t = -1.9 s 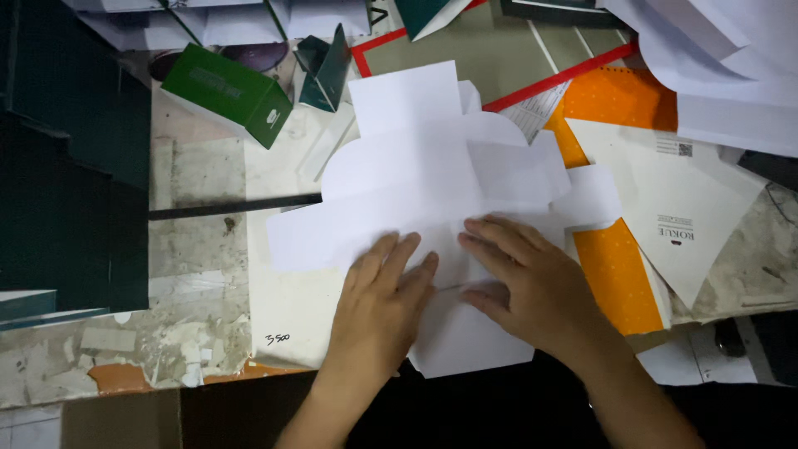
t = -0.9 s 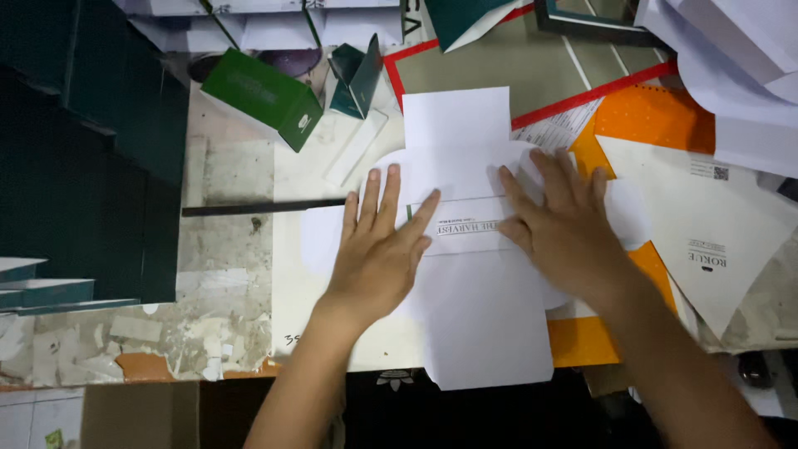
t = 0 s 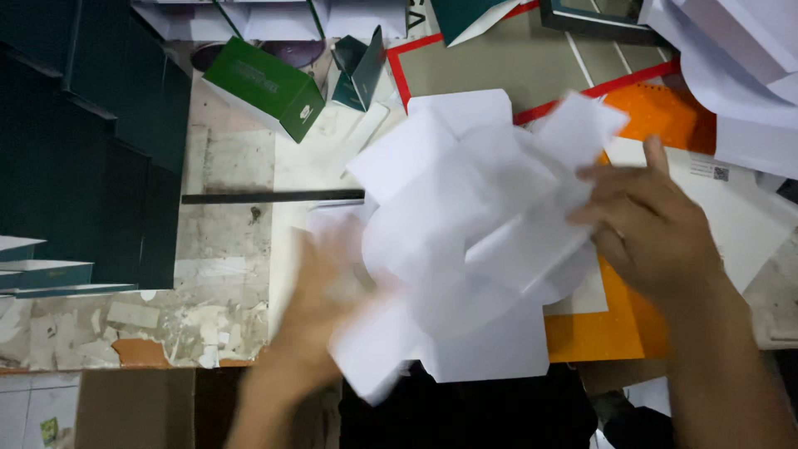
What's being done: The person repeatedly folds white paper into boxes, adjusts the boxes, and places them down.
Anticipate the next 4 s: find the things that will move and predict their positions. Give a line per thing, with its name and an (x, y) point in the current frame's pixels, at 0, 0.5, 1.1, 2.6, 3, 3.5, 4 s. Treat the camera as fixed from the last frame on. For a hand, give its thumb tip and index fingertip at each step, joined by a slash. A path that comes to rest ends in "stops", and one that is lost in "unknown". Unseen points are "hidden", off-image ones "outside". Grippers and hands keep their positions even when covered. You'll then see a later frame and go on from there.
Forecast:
white and green paper box blank: (464, 231) (468, 204) (466, 191) (473, 176) (501, 218) (501, 240) (479, 253)
left hand: (371, 307)/(381, 267) (467, 325)/(484, 310) (466, 309)/(473, 270) (464, 223)/(472, 189) (561, 346)/(572, 304) (382, 300)/(384, 228) (407, 288)/(425, 219)
right hand: (595, 208)/(576, 213) (523, 306)/(507, 309) (485, 297)/(485, 260) (508, 237)/(501, 198) (598, 280)/(593, 245) (586, 297)/(626, 245) (557, 286)/(559, 231)

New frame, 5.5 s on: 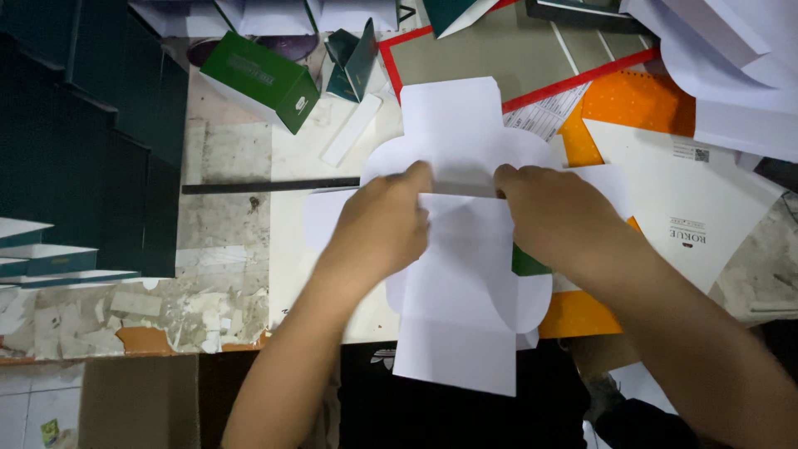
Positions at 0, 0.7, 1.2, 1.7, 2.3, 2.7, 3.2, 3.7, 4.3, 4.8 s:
white and green paper box blank: (459, 274) (476, 292) (478, 190) (476, 252) (479, 261) (478, 268) (479, 258) (486, 264) (504, 221) (459, 237)
left hand: (419, 219)/(428, 197) (444, 227)/(492, 199) (424, 256)/(383, 223) (411, 256)/(422, 246) (436, 324)/(417, 209) (436, 330)/(425, 253) (426, 241)/(435, 232) (433, 232)/(449, 228) (489, 285)/(443, 196) (444, 259)/(402, 185)
right hand: (523, 220)/(511, 194) (516, 220)/(514, 210) (522, 262)/(545, 212) (536, 255)/(544, 232) (526, 239)/(521, 246) (529, 292)/(524, 250) (528, 235)/(526, 230) (530, 233)/(525, 230) (522, 211)/(527, 185) (496, 255)/(494, 230)

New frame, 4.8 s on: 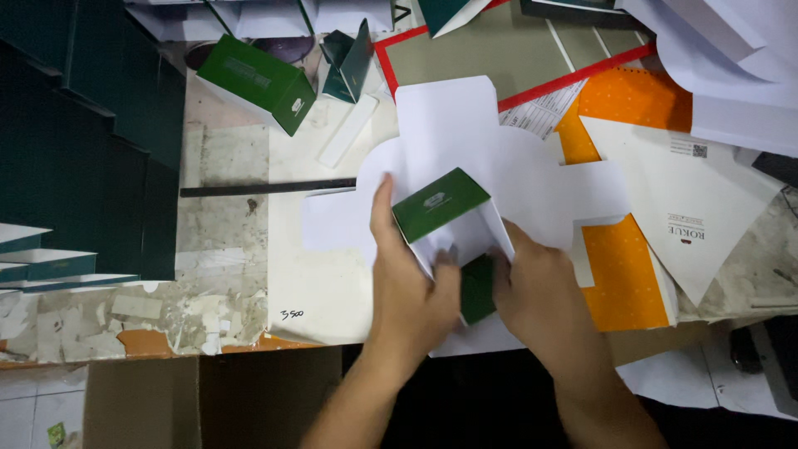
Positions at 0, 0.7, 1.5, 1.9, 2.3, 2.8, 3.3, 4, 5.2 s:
white and green paper box blank: (455, 237) (486, 276) (485, 299) (482, 292) (495, 241) (484, 261) (468, 241) (486, 247) (483, 337)
left hand: (440, 259)/(398, 186) (447, 243)/(459, 208) (451, 224)/(499, 169) (447, 236)/(492, 175) (481, 240)/(425, 153) (442, 263)/(456, 187) (434, 245)/(430, 151) (446, 276)/(435, 178) (456, 244)/(489, 189)
right hand: (493, 254)/(491, 229) (492, 244)/(487, 196) (489, 251)/(494, 233) (494, 253)/(487, 212) (509, 240)/(543, 164) (511, 233)/(484, 189) (476, 243)/(485, 169) (509, 255)/(575, 150) (495, 270)/(498, 204)

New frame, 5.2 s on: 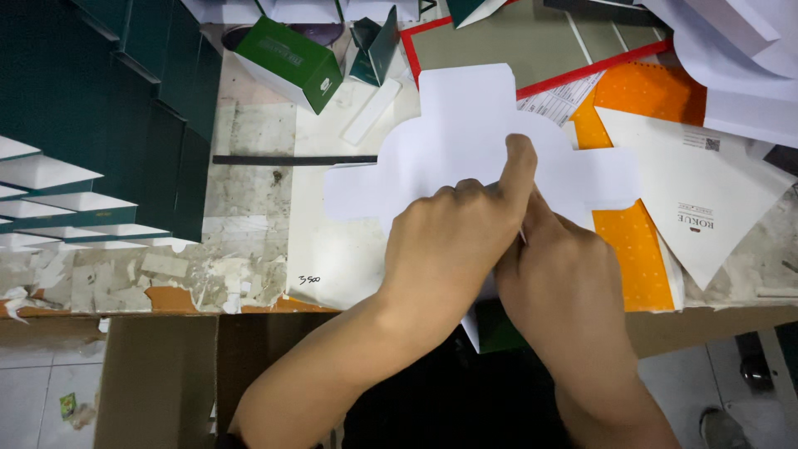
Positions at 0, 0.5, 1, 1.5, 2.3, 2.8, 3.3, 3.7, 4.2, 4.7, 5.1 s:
white and green paper box blank: (491, 293) (496, 272) (513, 208) (501, 246) (384, 259) (318, 312) hidden hidden hidden hidden hidden
white and green paper box blank: (471, 165) (471, 165) (471, 165) (471, 165) (471, 165) (471, 165) (471, 165) (490, 187) (488, 181) (484, 178) (481, 178)
left hand: (470, 206)/(504, 150) (461, 219)/(504, 146) (481, 219)/(449, 116) (464, 246)/(477, 155) (367, 300)/(378, 237) (208, 393)/(234, 316) (290, 370)/(242, 311) (424, 291)/(453, 269) (460, 331)/(455, 275) (434, 271)/(448, 234) (441, 263)/(467, 234)
right hand: (506, 232)/(511, 171) (507, 221)/(507, 184) (540, 194)/(562, 149) (538, 205)/(501, 167) (408, 341)/(391, 300) (358, 358)/(346, 361) (510, 325)/(491, 274) (519, 310)/(501, 272) (527, 324)/(509, 266) (538, 270)/(515, 230) (505, 264)/(505, 220)

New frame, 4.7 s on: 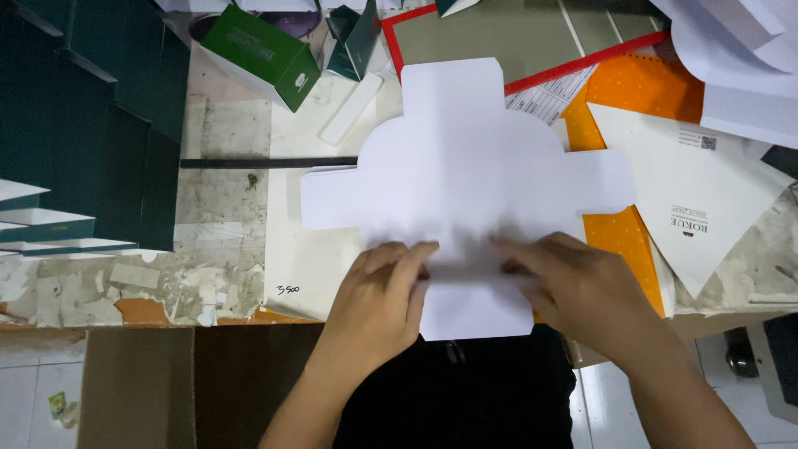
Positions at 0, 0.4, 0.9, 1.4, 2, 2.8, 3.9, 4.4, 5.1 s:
white and green paper box blank: (466, 190) (464, 187) (465, 189) (463, 170) (462, 156) (459, 158) (457, 167) (441, 186) (455, 181)
left hand: (417, 284)/(430, 246) (424, 274)/(451, 243) (433, 248)/(445, 240) (425, 217)/(451, 172) (424, 195)/(425, 152) (462, 244)/(422, 173) (296, 235)/(205, 190) (419, 278)/(420, 278) (446, 278)/(447, 287)
right hand: (526, 280)/(502, 240) (492, 274)/(492, 228) (483, 276)/(491, 229) (505, 205)/(502, 174) (450, 214)/(444, 186) (504, 210)/(502, 171) (520, 190)/(519, 195) (510, 323)/(579, 250) (528, 258)/(498, 213)

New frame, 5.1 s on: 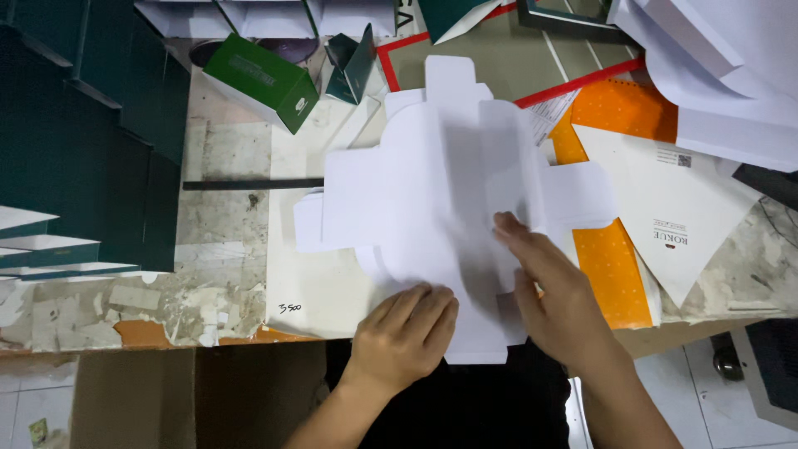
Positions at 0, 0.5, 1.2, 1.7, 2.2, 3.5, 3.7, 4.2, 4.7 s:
white and green paper box blank: (455, 206) (457, 205) (463, 196) (458, 192) (461, 175) (460, 172) (459, 170) (446, 233) (465, 211)
left hand: (447, 296)/(448, 304) (419, 312)/(459, 284) (444, 288)/(459, 268) (447, 261)/(472, 238) (440, 227)/(453, 185) (487, 270)/(444, 188) (436, 259)/(422, 182) (391, 289)/(380, 266) (413, 287)/(422, 280)
right hand: (523, 274)/(494, 233) (505, 310)/(491, 292) (474, 296)/(475, 257) (480, 284)/(485, 248) (485, 221)/(496, 178) (484, 232)/(484, 197) (457, 227)/(450, 185) (599, 231)/(549, 238) (522, 279)/(502, 279)

